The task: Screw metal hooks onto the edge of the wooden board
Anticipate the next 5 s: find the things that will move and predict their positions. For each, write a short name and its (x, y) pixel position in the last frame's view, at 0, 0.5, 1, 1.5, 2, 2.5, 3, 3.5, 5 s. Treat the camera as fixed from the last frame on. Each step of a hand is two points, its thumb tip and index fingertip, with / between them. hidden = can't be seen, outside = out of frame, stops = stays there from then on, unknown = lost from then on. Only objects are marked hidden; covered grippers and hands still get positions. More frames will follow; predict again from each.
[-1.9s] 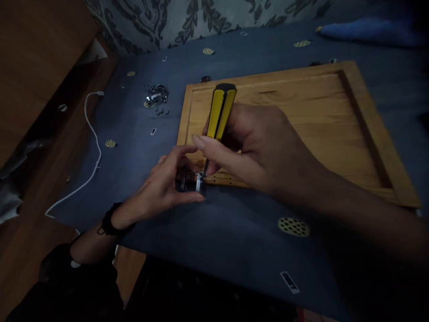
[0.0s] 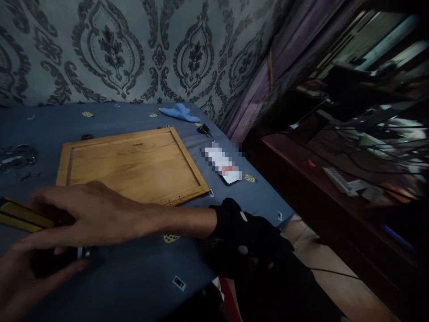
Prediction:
yellow and black screwdriver: (34, 221) (15, 221) (33, 215) (40, 201) (47, 203) (40, 206) (42, 205) (42, 206) (37, 211)
right hand: (28, 250)/(44, 229) (11, 244)/(36, 227) (27, 230)/(19, 229) (15, 217)/(40, 205) (28, 217)/(44, 209) (20, 222)/(39, 213) (16, 223)/(38, 211) (19, 223)/(39, 212) (9, 233)/(36, 215)

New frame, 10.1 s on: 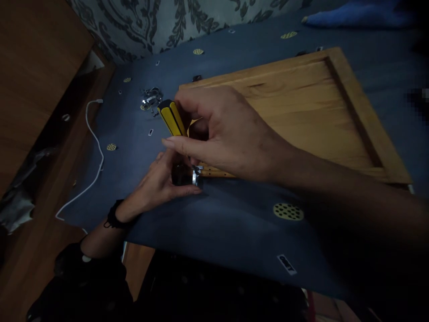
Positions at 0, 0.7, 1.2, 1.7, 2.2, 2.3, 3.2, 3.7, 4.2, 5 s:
yellow and black screwdriver: (178, 130) (182, 123) (179, 128) (177, 137) (172, 138) (172, 139) (177, 128) (180, 132) (183, 131) (183, 128)
right hand: (165, 141)/(180, 135) (161, 132)/(178, 140) (165, 143)/(175, 146) (171, 153)/(183, 152) (167, 151)/(178, 153) (167, 153)/(183, 158) (163, 140)/(176, 142) (166, 148)/(174, 144) (165, 142)/(181, 144) (166, 137)/(181, 142)

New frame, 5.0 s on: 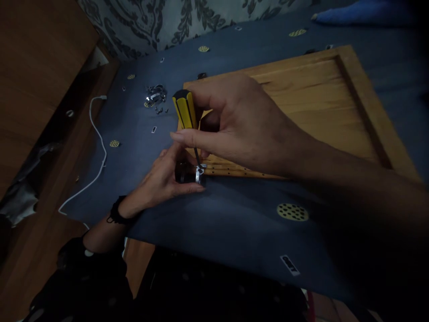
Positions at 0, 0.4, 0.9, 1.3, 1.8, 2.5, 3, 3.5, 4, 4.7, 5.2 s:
yellow and black screwdriver: (189, 123) (188, 123) (191, 129) (192, 126) (196, 110) (192, 130) (195, 133) (196, 115) (196, 123) (193, 127) (194, 124)
right hand: (171, 133)/(186, 138) (170, 134)/(188, 137) (177, 145)/(184, 142) (182, 137)/(197, 150) (168, 118)/(188, 121) (172, 144)/(189, 143) (178, 149)/(195, 149) (166, 122)/(189, 130) (167, 130)/(187, 134) (177, 143)/(194, 150) (167, 134)/(187, 134)

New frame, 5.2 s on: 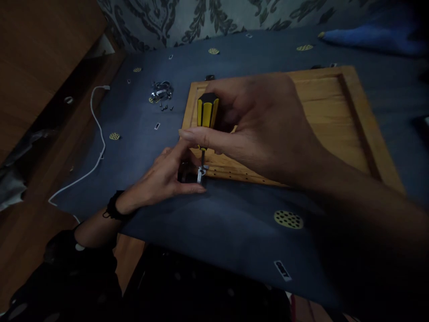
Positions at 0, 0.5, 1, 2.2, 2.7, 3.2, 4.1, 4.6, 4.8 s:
yellow and black screwdriver: (206, 123) (212, 109) (207, 120) (207, 126) (212, 124) (207, 131) (225, 104) (213, 122) (210, 127)
left hand: (210, 189)/(202, 158) (209, 191)/(203, 149) (208, 190)/(203, 150) (209, 188)/(203, 149) (209, 190)/(203, 149) (208, 189)/(201, 155) (207, 190)/(201, 148) (209, 189)/(202, 151) (208, 189)/(201, 154)
right hand: (176, 131)/(197, 132) (183, 111)/(209, 120) (176, 124)/(199, 129) (190, 136)/(191, 131) (183, 137)/(198, 136) (175, 140)/(204, 134) (191, 115)/(214, 124) unknown

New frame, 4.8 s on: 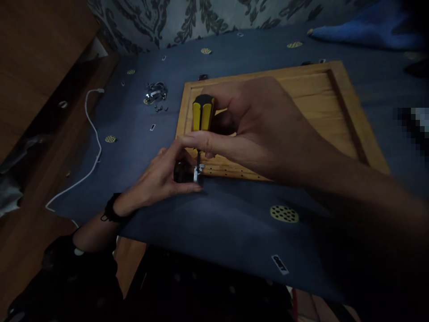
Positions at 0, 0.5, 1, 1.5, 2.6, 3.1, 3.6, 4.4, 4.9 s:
yellow and black screwdriver: (201, 126) (194, 137) (191, 140) (209, 104) (198, 129) (193, 133) (204, 116) (193, 130) (198, 125)
right hand: (170, 140)/(193, 140) (181, 151)/(193, 155) (181, 153)/(189, 153) (169, 122)/(197, 118) (183, 144)/(198, 152) (168, 147)/(186, 149) (171, 127)/(188, 127) (181, 142)/(187, 145) (181, 137)/(197, 149)

